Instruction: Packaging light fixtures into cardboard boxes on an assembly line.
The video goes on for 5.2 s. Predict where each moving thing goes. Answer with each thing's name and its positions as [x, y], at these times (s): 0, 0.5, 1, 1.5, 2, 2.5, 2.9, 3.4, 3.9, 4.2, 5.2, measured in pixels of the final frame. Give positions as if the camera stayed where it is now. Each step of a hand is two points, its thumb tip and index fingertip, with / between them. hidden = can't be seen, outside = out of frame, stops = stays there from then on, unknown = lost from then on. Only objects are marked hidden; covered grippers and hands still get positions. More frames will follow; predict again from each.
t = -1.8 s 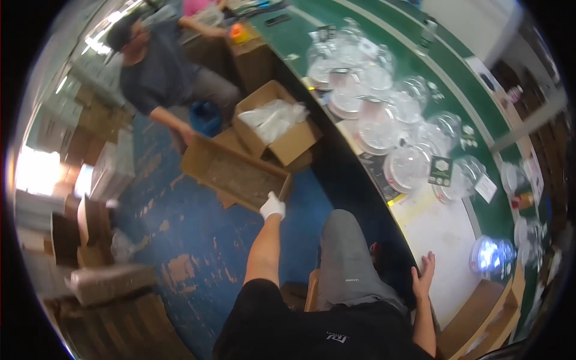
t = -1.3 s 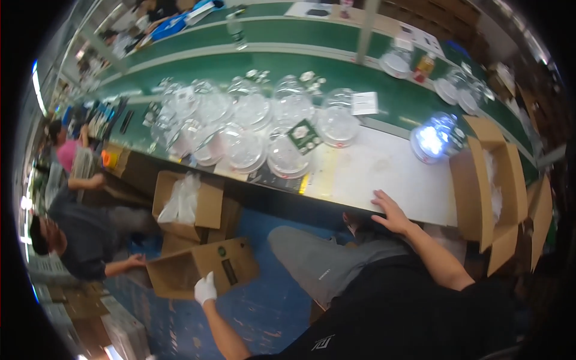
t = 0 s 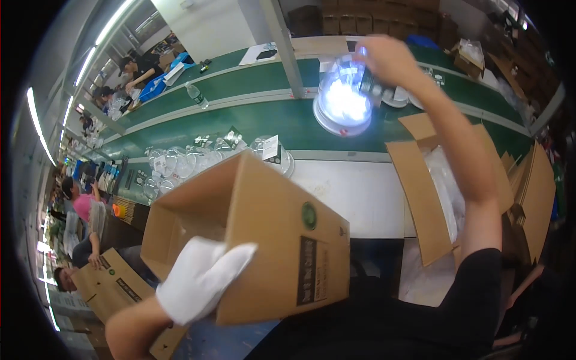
long open cardboard box: [252, 236] [271, 212] [271, 262] [278, 238] [297, 237] stops
clear dome light with tag: [345, 97] [264, 65] [296, 188] [216, 265] [281, 238] [294, 231] [276, 235] [268, 229] [246, 227] [247, 226] [249, 231]
clear plastic liner sheet: hidden [245, 242] [258, 271] [260, 252] [318, 238] [318, 238] [318, 238] [330, 235] [324, 239] [320, 231] [306, 232]
left hand: [246, 262]/[243, 265] [372, 287]/[363, 251] [296, 328]/[289, 328] [323, 307]/[311, 301] [254, 240]/[260, 206] [299, 235]/[295, 214] [303, 229]/[295, 215] [268, 212]/[262, 206] [236, 209]/[228, 203] [232, 202]/[224, 198] [233, 211]/[224, 208]
right hand: [356, 59]/[362, 51] outside [170, 134]/[227, 84] [268, 222]/[265, 201] [283, 239]/[283, 225] [317, 227]/[313, 220] [315, 230]/[309, 221] [341, 259]/[329, 249] [353, 260]/[347, 258] [303, 258]/[293, 248] [297, 268]/[273, 272]

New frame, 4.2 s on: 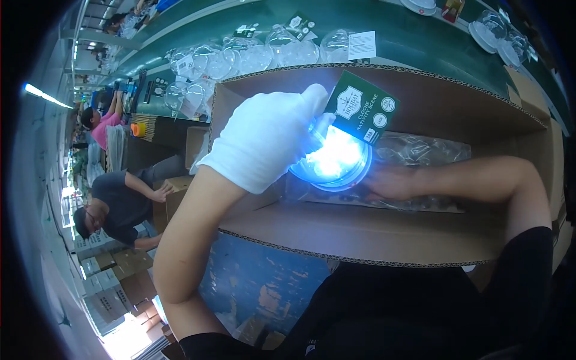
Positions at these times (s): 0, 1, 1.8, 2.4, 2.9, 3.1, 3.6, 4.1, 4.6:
clear dome light with tag: [333, 157] [336, 169] [331, 169] [328, 176] [338, 169] [334, 170] [332, 166] [331, 170] [321, 177]
clear plastic liner sheet: [400, 166] [395, 170] [398, 168] [391, 188] [384, 191] [391, 181] [385, 162] [386, 175] [372, 187]
left hand: [319, 121]/[308, 112] [319, 135]/[307, 129] [308, 135]/[296, 127] [306, 164]/[296, 158] [326, 148]/[315, 141] [331, 146]/[319, 140] [336, 141]/[326, 133] [337, 144]/[328, 137] [322, 153]/[311, 145]
right hand: [373, 195]/[362, 179] [368, 208]/[339, 212] [348, 196]/[323, 204] [353, 161]/[339, 151] [386, 176]/[376, 160] [359, 227]/[363, 217] [317, 201]/[315, 192] [321, 227]/[293, 218] [380, 172]/[374, 165]

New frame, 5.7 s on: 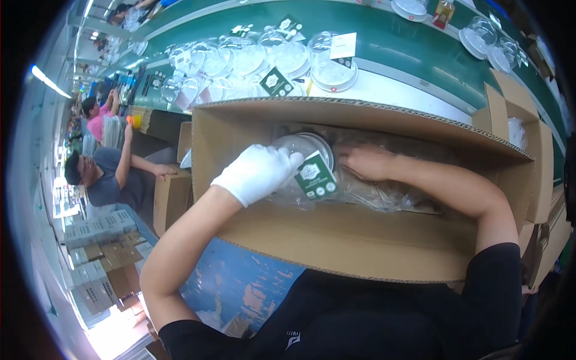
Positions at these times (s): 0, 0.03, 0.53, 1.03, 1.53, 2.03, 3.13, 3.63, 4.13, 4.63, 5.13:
clear dome light with tag: [302, 162] [302, 161] [309, 160] [306, 166] [312, 166] [315, 178] [300, 161] [301, 164] [300, 169] [298, 170] [297, 162]
clear plastic liner sheet: [360, 184] [361, 186] [363, 183] [360, 185] [368, 188] [377, 190] [366, 191] [358, 176] [363, 171] [362, 174] [360, 182]
left hand: [287, 169]/[286, 161] [287, 170]/[286, 162] [292, 195]/[293, 191] [294, 187]/[290, 177] [313, 194]/[322, 185] [322, 205]/[323, 200] [305, 166]/[305, 163] [311, 155]/[305, 146] [311, 155]/[310, 140] [307, 160]/[311, 142] [306, 174]/[315, 162]
right hand: [344, 169]/[338, 159] [344, 165]/[338, 155] [342, 155]/[337, 140] [353, 168]/[351, 159] [328, 146]/[325, 142] [274, 148]/[285, 141] [352, 188]/[352, 172] [385, 203]/[383, 200] [398, 198]/[397, 196] [391, 203]/[395, 192] [356, 155]/[356, 145]

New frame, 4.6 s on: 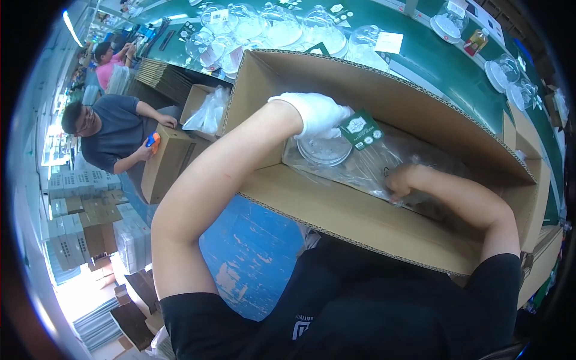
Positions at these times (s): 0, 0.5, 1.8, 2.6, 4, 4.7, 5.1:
clear dome light with tag: [324, 141] [324, 133] [336, 131] stops
clear dome light with tag: [368, 48] [368, 48] [368, 48] [381, 42] [445, 193] [404, 157] [400, 162]
clear plastic liner sheet: [371, 166] [369, 173] [398, 163] [398, 163] hidden [398, 187] [405, 185]
left hand: [335, 133]/[341, 118] [330, 147]/[340, 139] [387, 88]/[384, 90] [377, 16]/[370, 10] [453, 174]/[459, 167] [414, 136]/[413, 129] [403, 145]/[403, 136]
right hand: [395, 200]/[399, 191] [372, 145]/[373, 137] [395, 36]/[401, 33] [515, 81]/[513, 70] [402, 146]/[395, 138] [415, 216]/[405, 209] [416, 219]/[405, 213]

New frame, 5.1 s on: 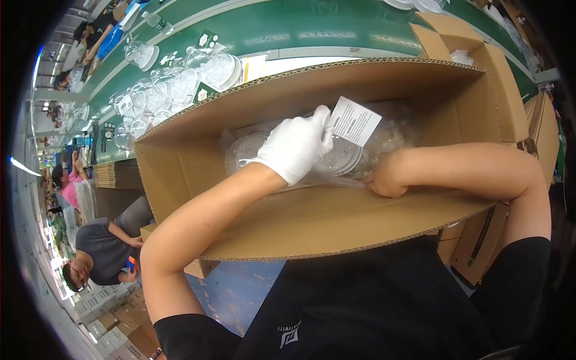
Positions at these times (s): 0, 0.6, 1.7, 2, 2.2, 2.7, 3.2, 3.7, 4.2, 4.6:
long open cardboard box: [320, 162] [320, 162] [320, 162] [320, 162] [320, 162] [320, 162] [320, 162] [345, 149] [365, 136] [358, 124]
clear dome light with tag: [335, 148] [322, 147] [320, 155] [320, 153] [319, 153] [322, 154] [320, 151] [319, 150] [324, 145] [314, 146]
clear plastic liner sheet: [360, 162] [362, 145] [367, 154] [367, 157] [362, 138] stops
left hand: [326, 131]/[320, 123] [328, 162]/[323, 156] [335, 188]/[338, 182] [337, 182]/[338, 178] [337, 181]/[338, 177] [333, 173]/[334, 167] [327, 155]/[322, 145] [341, 138]/[343, 137] [350, 136]/[344, 134] [366, 132]/[355, 125]
right hand: [389, 187]/[379, 185] [391, 199]/[384, 195] [371, 136]/[364, 125] [372, 147]/[357, 119] [331, 144]/[318, 135] [312, 132]/[284, 124] [450, 89]/[427, 75] [441, 63]/[441, 57] [435, 50]/[441, 48] [411, 34]/[417, 32]

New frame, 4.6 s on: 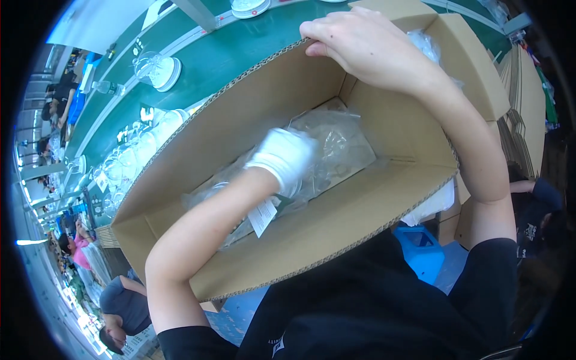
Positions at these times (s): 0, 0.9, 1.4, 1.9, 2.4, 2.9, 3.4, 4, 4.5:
long open cardboard box: [284, 175] [291, 155] [271, 172] [231, 194] [202, 194] [203, 243] stops
clear dome light with tag: [157, 70] [157, 70] [157, 70] [157, 70] [171, 41] hidden [130, 347] [126, 341] [287, 211]
clear plastic liner sheet: [320, 153] [320, 163] [304, 133] [273, 156] [259, 143] [283, 177] stops
left hand: [314, 160]/[304, 154] [336, 135]/[338, 123] [308, 184]/[313, 176] [207, 149]/[202, 139] [205, 139]/[195, 131] [85, 122]/[75, 103] [71, 320]/[49, 282] [78, 307]/[52, 262] [258, 157]/[250, 68]
right hand: [320, 49]/[329, 42] [315, 60]/[324, 53] [314, 59]/[316, 46] [206, 24]/[210, 17] [199, 28]/[199, 19] [129, 11]/[123, 6] [68, 289]/[52, 295] unknown

